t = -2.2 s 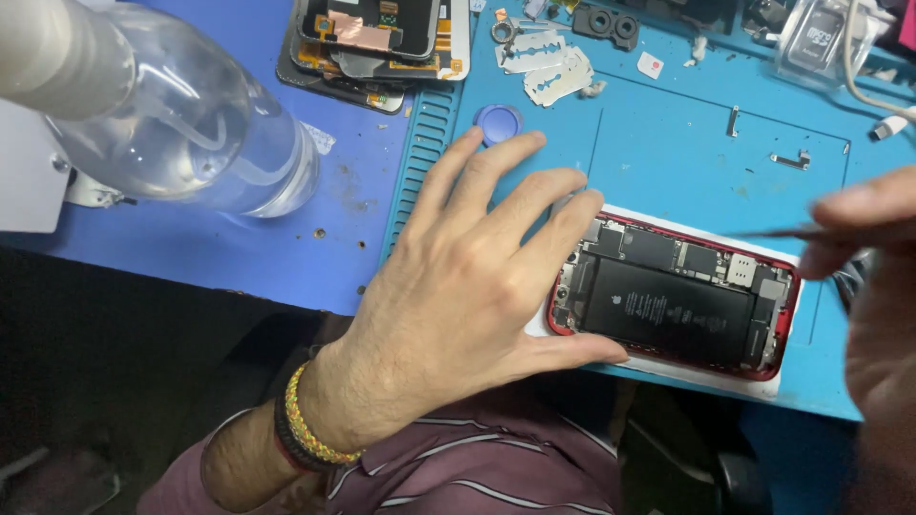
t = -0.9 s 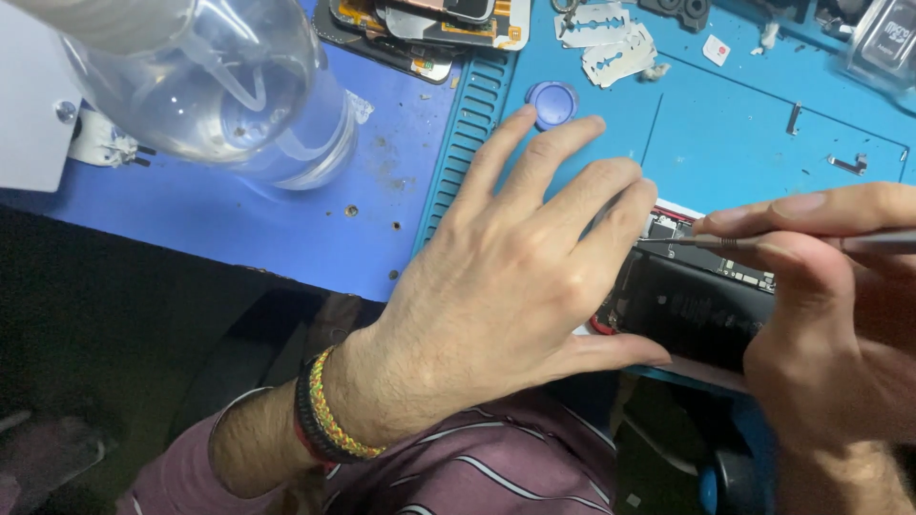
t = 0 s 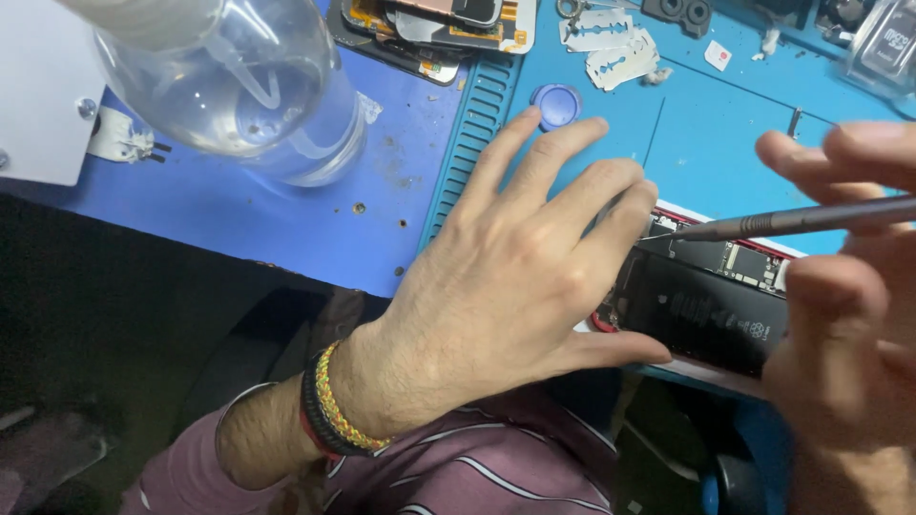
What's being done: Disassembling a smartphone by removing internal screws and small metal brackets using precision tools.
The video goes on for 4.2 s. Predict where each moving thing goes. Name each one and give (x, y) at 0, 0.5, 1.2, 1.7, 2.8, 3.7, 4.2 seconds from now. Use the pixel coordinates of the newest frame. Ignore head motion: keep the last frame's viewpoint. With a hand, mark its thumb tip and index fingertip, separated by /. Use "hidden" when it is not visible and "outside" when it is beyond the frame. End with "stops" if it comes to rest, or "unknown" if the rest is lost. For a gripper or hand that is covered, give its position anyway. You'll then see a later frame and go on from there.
silver precision screwdriver with red cap: (813, 219) (800, 227) (797, 221) (792, 221) (814, 225) (894, 118) (884, 48)
left hand: (670, 363)/(638, 196) (660, 352)/(644, 195) (686, 357)/(673, 187) (688, 350)/(673, 189) (670, 345)/(661, 195) (690, 363)/(651, 193) (690, 357)/(653, 190)
right hand: (828, 259)/(852, 144) (866, 204)/(887, 167) (875, 231)/(875, 153) (818, 217)/(888, 158) (709, 241)/outside outside (885, 36)/(847, 42)

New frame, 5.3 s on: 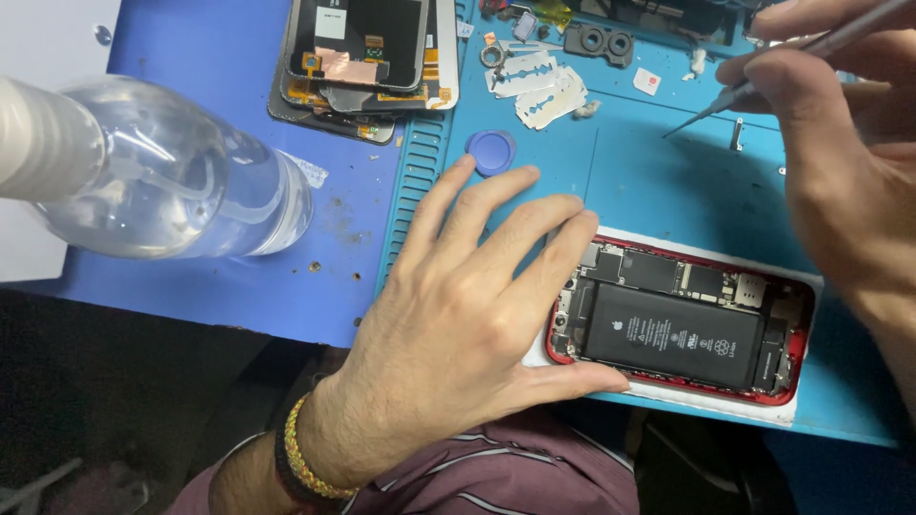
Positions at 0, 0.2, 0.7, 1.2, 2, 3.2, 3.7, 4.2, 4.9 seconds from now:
silver precision screwdriver with red cap: (794, 60) (794, 58) (790, 67) (778, 104) (801, 56) hidden (841, 227) (787, 209) (784, 217)
right hand: (768, 58)/(772, 23) (769, 51)/(767, 26) (737, 68)/(690, 65) (694, 109)/(684, 117) (785, 53)/(762, 47) unknown

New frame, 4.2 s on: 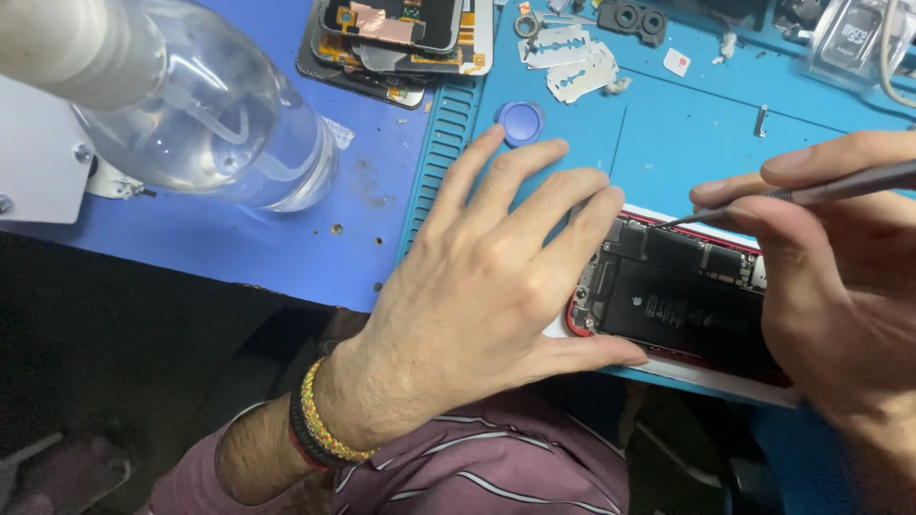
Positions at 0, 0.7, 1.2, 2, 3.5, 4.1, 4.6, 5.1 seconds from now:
silver precision screwdriver with red cap: (809, 196) (809, 201) (799, 202) (789, 202) (784, 217) (792, 190) (838, 171) (854, 43)
right hand: (753, 174)/(767, 182) (766, 227)/(807, 124) (799, 191)/(774, 209) outside/(888, 122) (807, 219)/(865, 155) (742, 203)/(891, 78) (892, 156)/(854, 128) outside/(867, 22)

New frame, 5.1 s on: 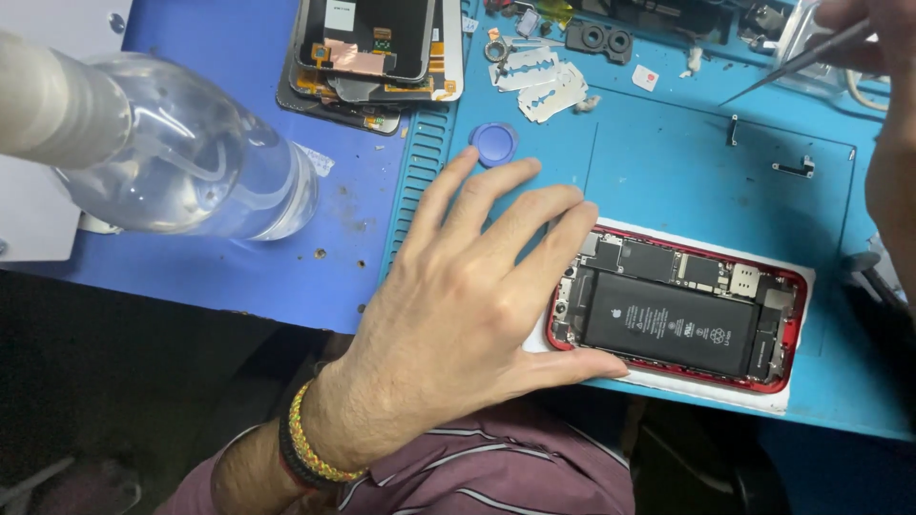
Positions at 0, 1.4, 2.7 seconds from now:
silver precision screwdriver with red cap: (823, 50) (792, 65) (784, 114)
right hand: (891, 39)/(836, 29) (840, 44)/(785, 45) (710, 133)/(716, 80)

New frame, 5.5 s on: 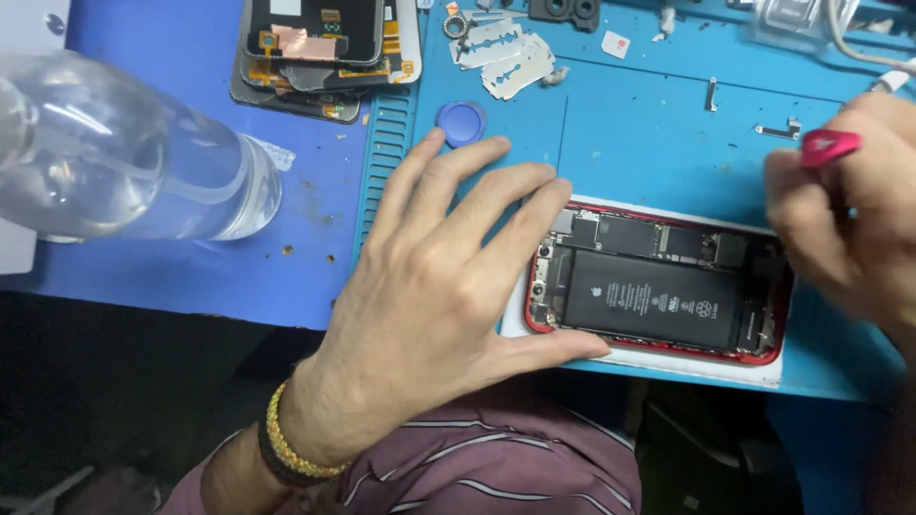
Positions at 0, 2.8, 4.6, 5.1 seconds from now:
silver precision screwdriver with red cap: (830, 169) (795, 214) (772, 216) (772, 216)
black precision screwdriver: hidden hidden (907, 304) (852, 252)
right hand: (789, 144)/(824, 184) (818, 225)/(797, 225) (880, 293)/(878, 256) unknown

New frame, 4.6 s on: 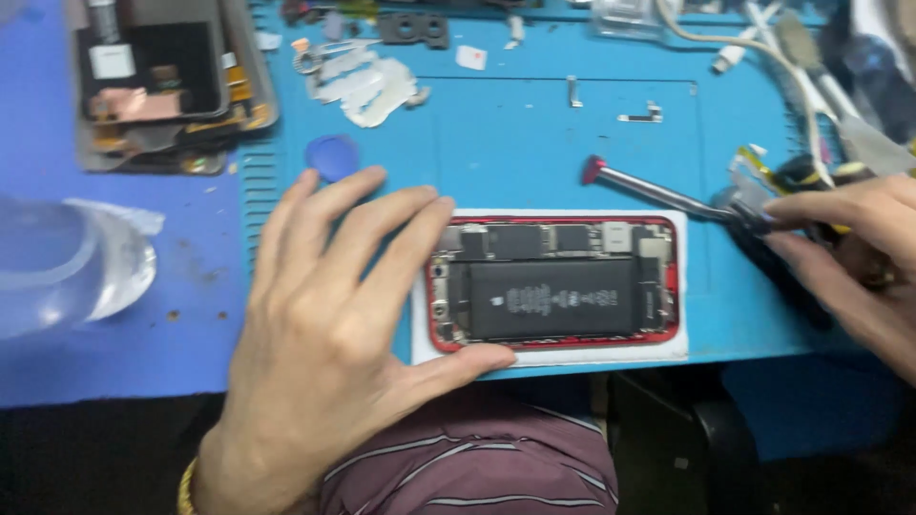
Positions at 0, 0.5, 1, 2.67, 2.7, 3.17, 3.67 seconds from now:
black precision screwdriver: (801, 250) (742, 211) (675, 167) (656, 186) (655, 184) (630, 188) (622, 169)
left hand: (519, 353)/(443, 212) (516, 354)/(429, 206) (518, 356)/(423, 210) stops

